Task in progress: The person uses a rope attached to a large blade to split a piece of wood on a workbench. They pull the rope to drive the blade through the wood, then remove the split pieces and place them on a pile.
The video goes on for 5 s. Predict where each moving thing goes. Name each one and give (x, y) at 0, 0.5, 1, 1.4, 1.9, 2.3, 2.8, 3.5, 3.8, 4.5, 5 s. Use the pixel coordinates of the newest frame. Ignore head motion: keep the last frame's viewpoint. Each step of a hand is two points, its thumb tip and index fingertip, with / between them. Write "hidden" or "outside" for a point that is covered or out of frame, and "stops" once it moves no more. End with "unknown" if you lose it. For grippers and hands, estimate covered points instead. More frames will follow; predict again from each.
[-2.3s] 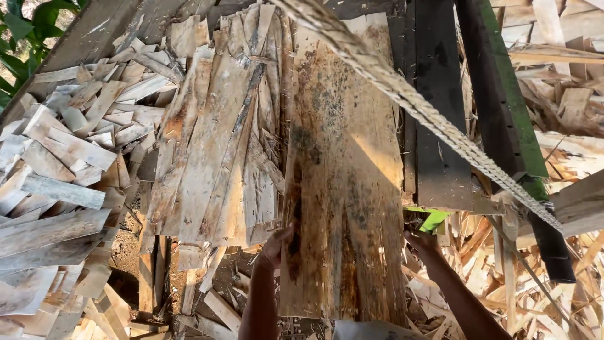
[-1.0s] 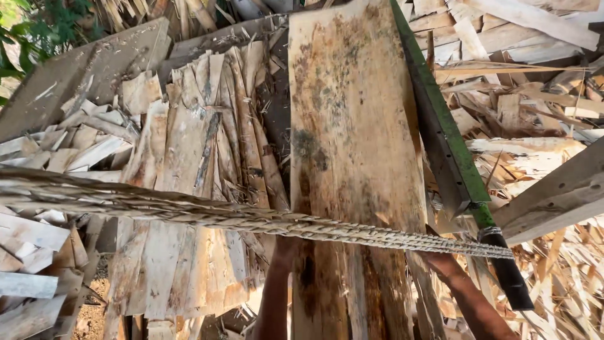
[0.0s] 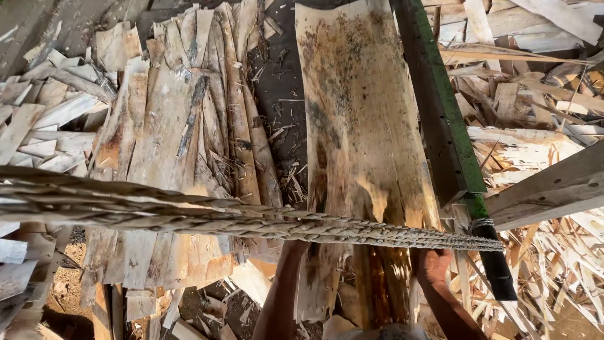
wide mottled wood veneer sheet: (366, 161) (357, 155) (347, 159) (346, 152) (351, 154) (352, 151) (359, 172) (362, 173) (356, 165) (346, 157) (351, 167)
green lever blade with black handle and rope: (444, 118) (444, 118) (425, 138) (417, 143) (422, 147) (432, 138) (453, 131) (435, 107) stops
left hand: (315, 231)/(311, 220) (308, 221)/(295, 204) (308, 212)/(297, 194) (309, 211)/(295, 189) (308, 214)/(303, 195) (307, 213)/(299, 201) (311, 226)/(307, 216) (305, 234)/(299, 221) (302, 234)/(303, 231) (305, 282)/(302, 272) (307, 279)/(305, 271)
right hand: (442, 243)/(429, 239) (446, 271)/(447, 248) (461, 292)/(465, 261) (430, 289)/(442, 271) (425, 290)/(440, 282) (455, 282)/(463, 278) (496, 259)/(474, 247) (440, 260)/(439, 262) (452, 275)/(474, 277) (423, 243)/(407, 228) (418, 231)/(403, 212)

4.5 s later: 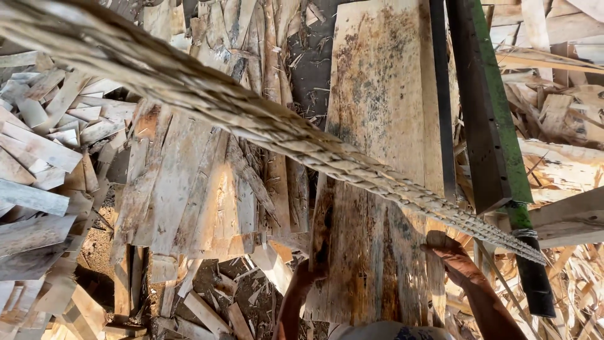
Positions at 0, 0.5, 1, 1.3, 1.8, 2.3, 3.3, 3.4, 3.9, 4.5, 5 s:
wide mottled wood veneer sheet: (379, 156) (383, 167) (408, 148) (394, 142) (405, 160) (415, 163) (405, 158) (404, 155) (402, 148) (401, 154) (397, 159)
green lever blade with black handle and rope: (489, 118) (489, 118) (489, 118) (489, 118) (489, 118) (489, 118) (489, 118) (507, 121) (515, 124) (531, 116) (522, 118)
left hand: (327, 274)/(324, 265) (329, 272)/(327, 264) (381, 264)/(382, 257) (446, 260)/(450, 247) unknown
right hand: (452, 251)/(435, 234) (449, 238)/(434, 218) (462, 210)/(426, 186) (382, 178)/(381, 166) (424, 249)/(449, 233) (465, 275)/(477, 263) (503, 273)/(499, 258) (554, 267)/(521, 253) (526, 280)/(525, 267) (524, 283)/(522, 257) (514, 281)/(517, 260)

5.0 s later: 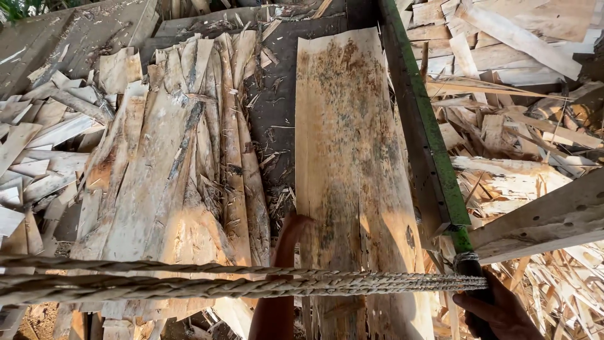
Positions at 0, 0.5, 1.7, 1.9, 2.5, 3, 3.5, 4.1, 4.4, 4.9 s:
wide mottled wood veneer sheet: (355, 179) (363, 180) (352, 165) (346, 163) (341, 165) (341, 171) (343, 187) (347, 179) (337, 161) (330, 169)
green lever blade with black handle and rope: (425, 146) (426, 144) (420, 148) (410, 148) (399, 149) (395, 155) (430, 163) (395, 142) stops
long thin veneer strip: hidden hidden hidden hidden hidden hidden (404, 270) (414, 261) (423, 251) (421, 178)
left hand: (315, 220)/(308, 217) (324, 208)/(305, 189) (316, 196)/(314, 194) (316, 198)/(301, 189) (315, 203)/(307, 191) (313, 207)/(309, 205) (306, 229)/(303, 219) (359, 251)/(345, 224) (366, 258)/(353, 228) (373, 261)/(358, 230)
right hand: (459, 291)/(462, 271) (456, 294)/(458, 272) (464, 300)/(464, 281) (458, 300)/(460, 279) (447, 302)/(448, 287) (435, 306)/(441, 290) (460, 311)/(453, 293) (414, 318)/(418, 321) (410, 325)/(421, 311) (409, 258)/(412, 263)

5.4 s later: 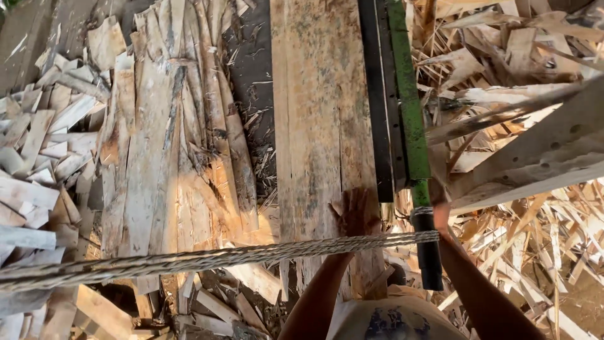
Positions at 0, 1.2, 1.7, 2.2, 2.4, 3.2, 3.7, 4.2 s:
wide mottled wood veneer sheet: (324, 132) (345, 134) (344, 133) (314, 129) (266, 124) (226, 170) (233, 171) (263, 172)
left hand: (380, 219)/(364, 190) (317, 147)/(297, 148) (306, 145)/(305, 145) (286, 129)/(284, 127) (229, 117)/(227, 115) (203, 195)/(210, 189) (221, 197)/(226, 186) (285, 195)/(288, 190)

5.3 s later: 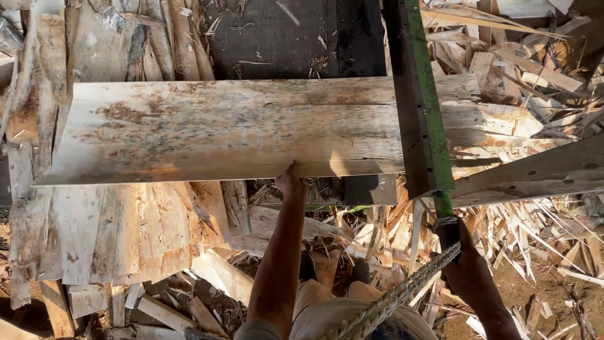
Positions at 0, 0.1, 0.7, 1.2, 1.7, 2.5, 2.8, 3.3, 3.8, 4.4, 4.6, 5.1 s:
wide mottled wood veneer sheet: (260, 130) (261, 126) (253, 132) (268, 135) (254, 137) (254, 137) (254, 137) (248, 144) (235, 167) (206, 188) (208, 186) (122, 170)
green lever blade with black handle and rope: (417, 109) (421, 105) (414, 104) (420, 86) (418, 90) (456, 89) (402, 109) (436, 92) (412, 92) (404, 142) hidden hidden
left hand: (291, 159)/(289, 162) (293, 160)/(291, 162) (295, 159)/(297, 160) (291, 164)/(295, 158) (307, 186)/(292, 183) (560, 216)/(594, 200) (459, 233)/(469, 220) (326, 190)/(330, 188) (247, 220)/(245, 216) (214, 257)/(209, 250) (214, 257)/(212, 250) (123, 268)/(122, 264)
right hand: (432, 251)/(454, 215) (434, 249)/(459, 216) (425, 242)/(441, 216) (427, 238)/(441, 216) (425, 241)/(441, 212) (494, 249)/(491, 236) (432, 249)/(434, 236) (465, 245)/(467, 241) (471, 248)/(443, 234) (331, 240)/(335, 218) (337, 236)/(335, 222) (297, 196)/(297, 188)

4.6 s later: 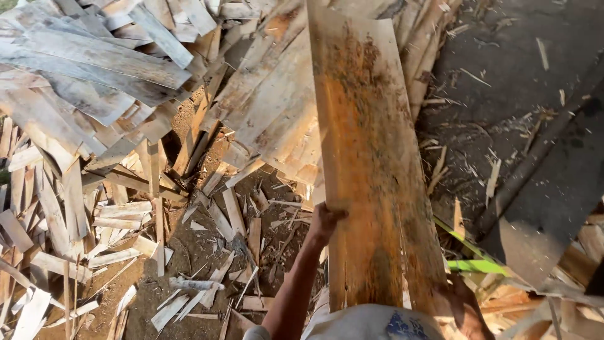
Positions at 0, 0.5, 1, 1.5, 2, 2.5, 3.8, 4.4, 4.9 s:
wide mottled wood veneer sheet: (370, 165) (334, 113) (197, 102) (80, 64) stops
narrow pale veneer sheet: (278, 80) (278, 80) (278, 80) (278, 80) (278, 80) (278, 80) (233, 29) (202, 8) (236, 37)
left hand: (345, 214)/(345, 209) (310, 169)/(308, 167) (173, 136)/(173, 132) (139, 146)/(124, 146) (246, 136)/(245, 123) (264, 148)/(257, 131) (243, 125)/(246, 108) (213, 104)/(222, 100) (227, 129)/(226, 113)
right hand: (435, 286)/(438, 274) (420, 227)/(422, 223) (293, 126)/(292, 122) (200, 145)/(200, 146) (271, 169)/(275, 170) (302, 177)/(308, 176) (255, 109)/(264, 117) (246, 87)/(252, 77) (261, 123)/(277, 119)

